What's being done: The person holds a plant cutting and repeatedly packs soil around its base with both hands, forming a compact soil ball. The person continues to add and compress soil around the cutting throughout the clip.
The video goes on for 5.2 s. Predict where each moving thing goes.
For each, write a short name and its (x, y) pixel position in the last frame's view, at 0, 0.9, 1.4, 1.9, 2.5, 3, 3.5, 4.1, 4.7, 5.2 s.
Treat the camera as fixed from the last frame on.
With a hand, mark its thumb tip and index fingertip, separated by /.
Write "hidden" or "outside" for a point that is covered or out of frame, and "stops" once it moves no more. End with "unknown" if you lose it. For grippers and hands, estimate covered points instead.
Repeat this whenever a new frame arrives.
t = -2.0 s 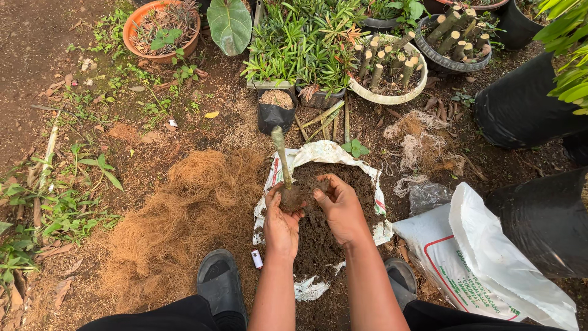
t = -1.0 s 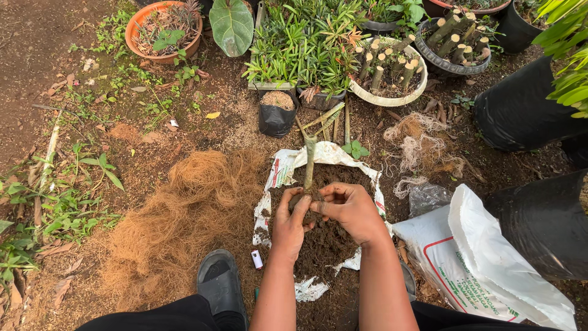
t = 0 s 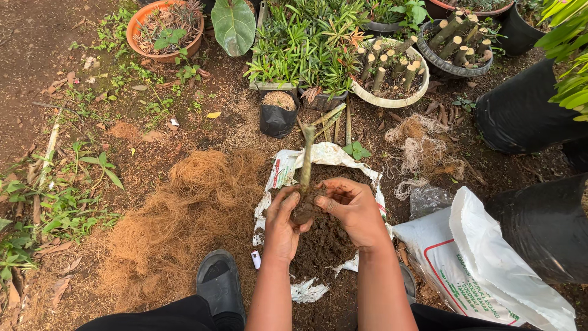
plant cutting with soil ball: (304, 191) (305, 189) (297, 190) (294, 192) (292, 193) (293, 198) (303, 195) (288, 198) (291, 200) (300, 199)
left hand: (293, 194)/(300, 190) (309, 196)/(306, 183) (300, 200)/(300, 188) (301, 200)/(304, 192) (280, 192)/(291, 185) (281, 193)/(292, 189) (288, 195)/(298, 185) (280, 191)/(292, 191) (278, 196)/(291, 195) (290, 201)/(294, 197)
right hand: (318, 201)/(319, 189) (317, 198)/(318, 189) (321, 195)/(321, 189) (327, 194)/(333, 189) (303, 195)/(293, 181) (304, 199)/(297, 182) (296, 207)/(300, 183) (304, 196)/(292, 182) (330, 222)/(332, 214) (335, 220)/(341, 218)

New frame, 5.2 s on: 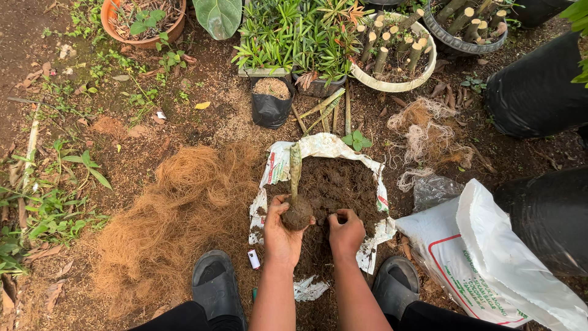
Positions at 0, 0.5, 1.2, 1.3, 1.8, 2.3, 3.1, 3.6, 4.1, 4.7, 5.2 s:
plant cutting with soil ball: (295, 200) (288, 191) (289, 197) (288, 197) (285, 203) (281, 201) (278, 217) (295, 205) (302, 205) (295, 201) (302, 195)
left hand: (283, 204)/(288, 199) (274, 197)/(284, 190) (271, 202)/(283, 191) (277, 206)/(283, 192) (276, 210)/(283, 195) (274, 206)/(286, 197) (261, 203)/(278, 198) (283, 195)/(290, 188) (292, 200)/(293, 185) (280, 195)/(285, 185) (292, 197)/(292, 180)
right hand: (334, 216)/(340, 213) (366, 193)/(363, 184) (298, 210)/(300, 201) (300, 207)/(303, 194) (292, 206)/(283, 189) (294, 211)/(285, 186) (311, 190)/(280, 176) (306, 190)/(291, 198) (312, 199)/(299, 189) (331, 192)/(297, 187) (321, 194)/(302, 187)

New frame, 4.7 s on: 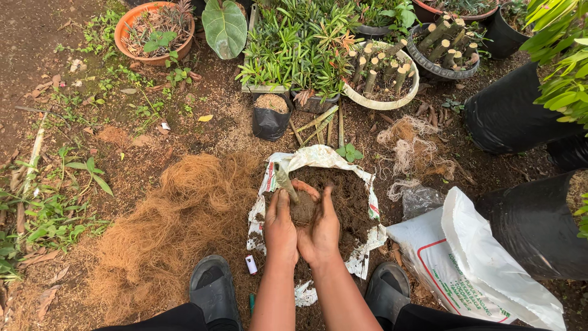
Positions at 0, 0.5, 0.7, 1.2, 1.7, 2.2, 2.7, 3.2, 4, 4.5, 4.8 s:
left hand: (282, 194)/(285, 186) (294, 194)/(293, 180) (292, 194)/(295, 183) (317, 213)/(295, 193) (309, 211)/(291, 195) (310, 213)/(294, 197) (297, 210)/(292, 195) (291, 203)/(293, 190) (278, 203)/(287, 190) (285, 196)/(295, 187) (282, 199)/(293, 189)
right hand: (329, 190)/(299, 186) (320, 192)/(303, 186) (320, 190)/(305, 186) (342, 191)/(337, 193) (323, 221)/(325, 216) (309, 226)/(314, 209) (324, 187)/(323, 179) (303, 204)/(309, 186) (303, 203)/(296, 186) (303, 202)/(298, 184) (291, 209)/(294, 186)

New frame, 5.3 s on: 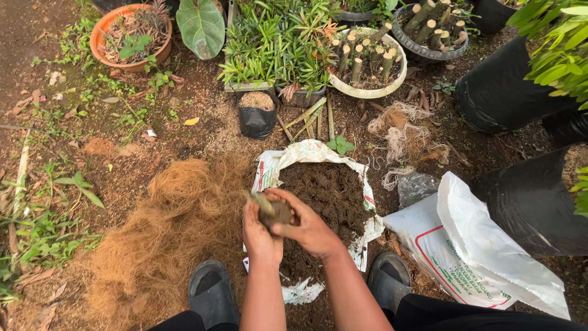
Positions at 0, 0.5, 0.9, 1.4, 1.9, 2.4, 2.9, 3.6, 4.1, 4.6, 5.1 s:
plant cutting with soil ball: (271, 211) (281, 212) (286, 203) (289, 195) (281, 186) (277, 186) (290, 189) (294, 193) (292, 195) (288, 198) (283, 196)
left hand: (246, 201)/(265, 198) (267, 199)/(286, 203) (276, 199)/(282, 202) (280, 199)/(285, 193) (271, 194)/(279, 186) (261, 194)/(277, 183) (288, 198)/(293, 190) (287, 205)/(291, 195) (288, 202)/(289, 200) (289, 205)/(290, 195) (290, 203)/(288, 189)
right hand: (271, 228)/(269, 191) (327, 208)/(321, 200) (313, 204)/(326, 187) (336, 179)/(341, 175) (320, 181)/(320, 173) (298, 195)/(289, 186) (297, 204)/(295, 199) (309, 201)/(306, 193) (312, 205)/(313, 193) (304, 204)/(300, 197) (296, 199)/(291, 186)

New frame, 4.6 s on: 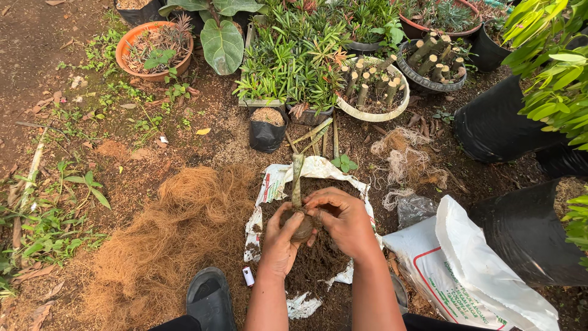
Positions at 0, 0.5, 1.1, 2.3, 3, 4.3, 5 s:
plant cutting with soil ball: (298, 208) (293, 205) (292, 200) (296, 223) (307, 207) (304, 215) (302, 209)
left hand: (299, 215)/(299, 206) (300, 212)/(298, 200) (284, 209)/(287, 203) (291, 211)/(297, 204) (307, 209)/(307, 196) (296, 208)/(299, 204) (290, 208)/(297, 201)
right hand: (312, 215)/(310, 207) (306, 209)/(301, 196) (299, 204)/(293, 195) (298, 230)/(291, 203) (321, 201)/(301, 191) (311, 213)/(298, 196) (301, 215)/(296, 196)

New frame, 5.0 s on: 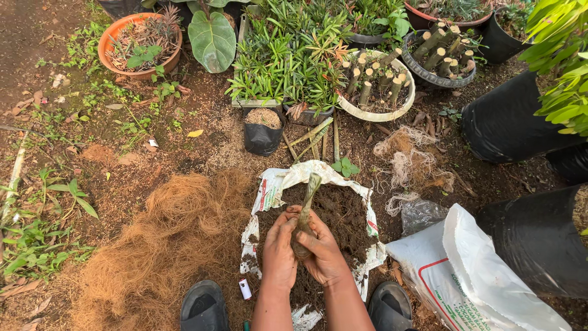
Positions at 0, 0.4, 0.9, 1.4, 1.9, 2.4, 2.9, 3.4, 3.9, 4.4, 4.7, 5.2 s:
plant cutting with soil ball: (302, 223) (305, 224) (300, 220) (303, 211) (297, 210) (288, 208) (290, 208) (297, 216) (295, 220) (288, 223) (282, 222) (300, 220)
left hand: (288, 222)/(297, 212) (292, 221)/(300, 211) (283, 223)/(297, 213) (288, 221)/(292, 212) (282, 222)/(289, 212) (271, 216)/(282, 210) (272, 226)/(281, 209) (275, 221)/(293, 212) (294, 233)/(297, 216) (282, 238)/(283, 218) (268, 233)/(277, 213) (273, 222)/(294, 217)
right hand: (301, 234)/(295, 209) (298, 232)/(295, 210) (339, 206)/(301, 202) (342, 234)/(346, 229) (320, 242)/(331, 233) (321, 230)/(329, 226) (326, 217)/(327, 206) (314, 225)/(312, 215) (313, 228)/(312, 220) (323, 226)/(317, 220) (326, 229)/(314, 217) (311, 222)/(303, 211)

